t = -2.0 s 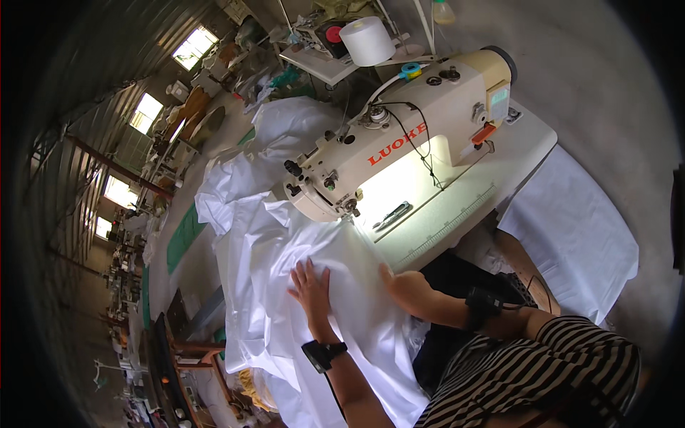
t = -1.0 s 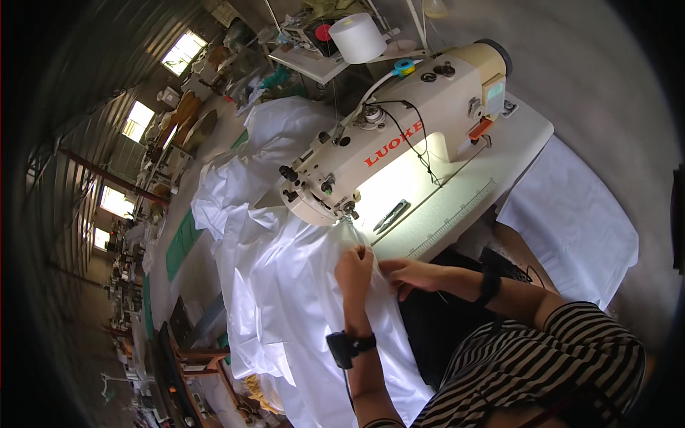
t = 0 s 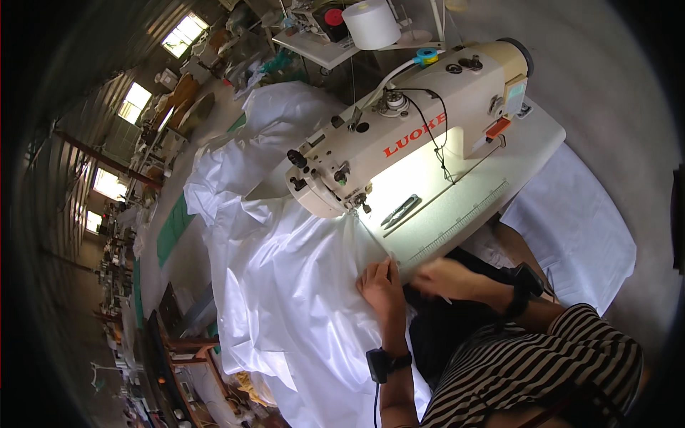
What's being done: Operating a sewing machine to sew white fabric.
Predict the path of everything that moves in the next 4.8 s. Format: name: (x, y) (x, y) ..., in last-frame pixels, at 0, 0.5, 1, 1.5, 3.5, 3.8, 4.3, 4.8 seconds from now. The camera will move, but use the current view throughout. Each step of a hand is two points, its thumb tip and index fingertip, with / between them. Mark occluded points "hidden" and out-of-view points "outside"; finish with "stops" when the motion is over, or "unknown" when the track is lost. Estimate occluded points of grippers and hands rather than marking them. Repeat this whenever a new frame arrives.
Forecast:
large white fabric sheet: (305, 294) (307, 288) (307, 281) (302, 280) (290, 306) (311, 309) (324, 317) (326, 330)
metal thread snips: (401, 211) (401, 211) (401, 211) (401, 211) (401, 211) (401, 211) (401, 206) (410, 198)
left hand: (392, 264)/(388, 263) (372, 283)/(356, 270) unknown
right hand: (411, 284)/(422, 291) (403, 256)/(393, 241) (381, 248)/(371, 231) (381, 243)/(365, 226) (425, 377)/(429, 372) (418, 402)/(419, 399) (395, 213)/(394, 200) (407, 296)/(427, 291)

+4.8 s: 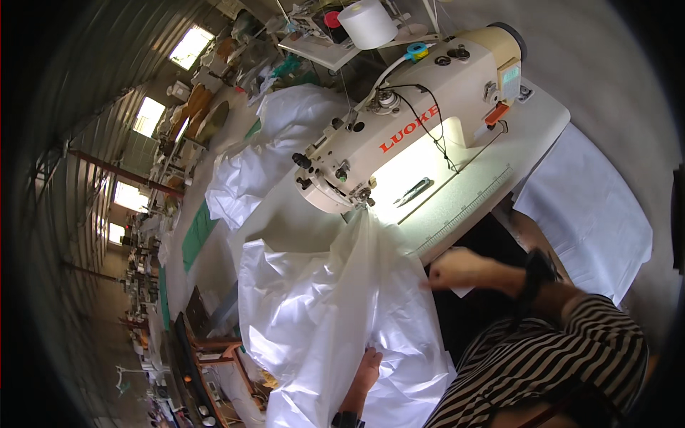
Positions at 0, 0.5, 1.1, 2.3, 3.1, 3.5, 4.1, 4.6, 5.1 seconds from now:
large white fabric sheet: (345, 321) (357, 323) (351, 323) (347, 318) (354, 331) (354, 335) (358, 321) (356, 316) (357, 312)
left hand: (373, 363)/(376, 359) (355, 379)/(350, 355) (357, 340)/(332, 328) (330, 343)/(328, 340) (344, 412)/(348, 413) outside (386, 360)/(382, 350) (363, 353)/(361, 349) (379, 349)/(376, 348)
right hand: (419, 285)/(439, 280) (469, 302)/(468, 294) (403, 317)/(394, 306) (422, 325)/(417, 320) (391, 355)/(394, 360) (427, 351)/(426, 352) (412, 380)/(410, 374) (412, 328)/(416, 324) (403, 332)/(413, 326)

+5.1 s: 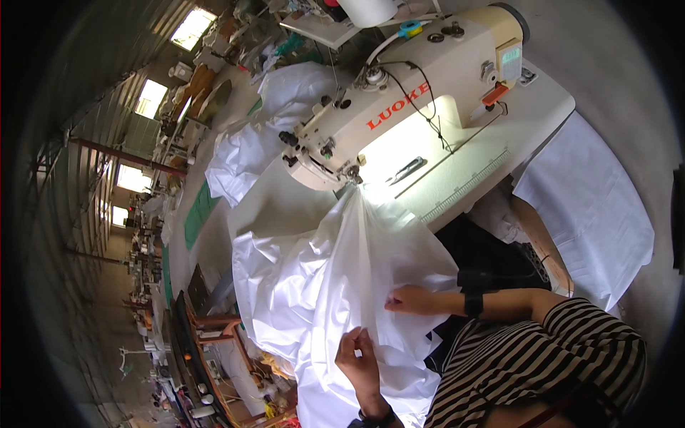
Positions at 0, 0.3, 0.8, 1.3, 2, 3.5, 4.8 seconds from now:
left hand: (363, 332)/(360, 330) (388, 329)/(385, 322) (429, 313)/(430, 306) (432, 289)/(433, 280) (375, 212)/(370, 202) (374, 210)/(371, 195) (369, 211)/(366, 194)
right hand: (390, 315)/(400, 310) (425, 330)/(422, 326) (446, 286)/(449, 278) (433, 277)/(439, 279) (370, 183)/(371, 177) (401, 201)/(406, 197) (385, 201)/(382, 196)

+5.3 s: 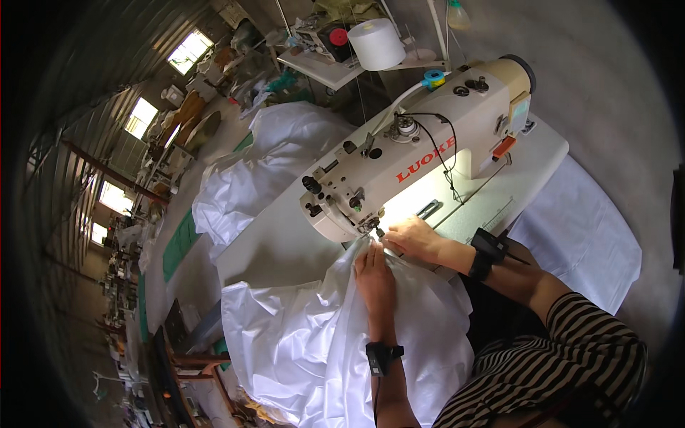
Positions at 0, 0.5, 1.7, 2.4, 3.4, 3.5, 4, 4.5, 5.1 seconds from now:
large white fabric sheet: (345, 340) (345, 341) (357, 356) (346, 357) (356, 368) (356, 369) (355, 359) (340, 345) (341, 336)
left hand: (381, 262)/(379, 245) (381, 265)/(377, 250) (408, 398)/(407, 392) (418, 403)/(413, 398) (443, 387)/(445, 380) (444, 387)/(446, 380) (451, 383)/(451, 378) (443, 366)/(445, 358) (387, 352)/(372, 346)
right hand: (391, 244)/(388, 240) (384, 250)/(381, 245) (442, 381)/(435, 373) (451, 393)/(445, 387) (477, 415)/(478, 407) (472, 419)/(474, 411) (444, 379)/(427, 360) (418, 305)/(408, 285) (407, 282)/(406, 257)

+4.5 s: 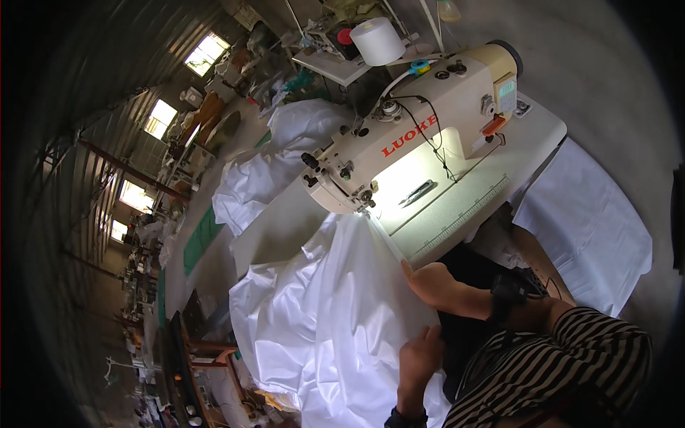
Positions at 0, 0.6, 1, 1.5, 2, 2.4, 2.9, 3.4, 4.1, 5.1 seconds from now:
large white fabric sheet: (337, 316) (339, 308) (336, 304) (317, 267) (328, 282) (329, 308) (320, 310) (324, 311) (331, 310) (335, 311)
left hand: (436, 342)/(438, 334) (383, 327)/(368, 319) (296, 323)/(276, 326) (278, 231)/(268, 224) (270, 316)/(267, 308) (378, 382)/(373, 376) (349, 396)/(359, 394) (391, 379)/(376, 371) (401, 381)/(401, 380) (446, 379)/(439, 375)
right hand: (415, 282)/(406, 261) (403, 258)/(404, 234) (444, 321)/(434, 306) (449, 343)/(443, 331) (457, 347)/(453, 340) (483, 337)/(472, 335) (387, 377)/(382, 371) (429, 380)/(434, 371) (443, 341)/(437, 330) (463, 397)/(450, 393)

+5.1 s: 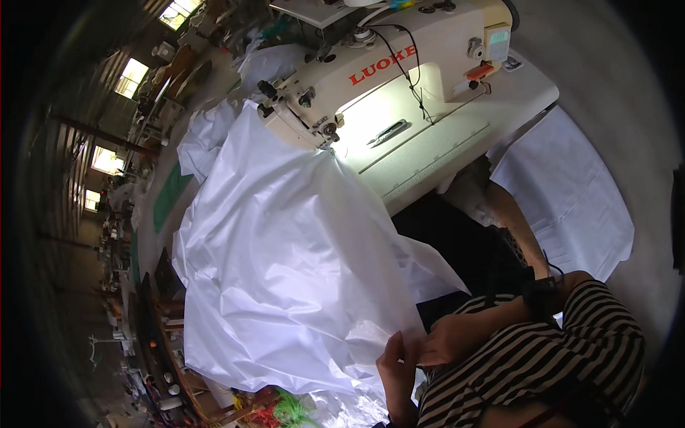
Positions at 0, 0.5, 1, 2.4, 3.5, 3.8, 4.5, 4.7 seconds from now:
large white fabric sheet: (294, 262) (300, 269) (290, 277) (268, 242) (271, 247) (272, 242) (264, 244) (266, 238)
left hand: (415, 341)/(408, 336) (416, 335)/(414, 332) (414, 333)/(410, 330) (377, 245)/(368, 239) (392, 248)/(391, 250) (390, 258)/(385, 252) (298, 185)/(284, 176) (297, 180)/(284, 171)
right hand: (434, 363)/(420, 358) (460, 318)/(465, 312) (430, 333)/(430, 323) (367, 202)/(357, 188) (382, 220)/(378, 213) (387, 224)/(376, 207) (352, 186)/(343, 172) (355, 188)/(344, 175)

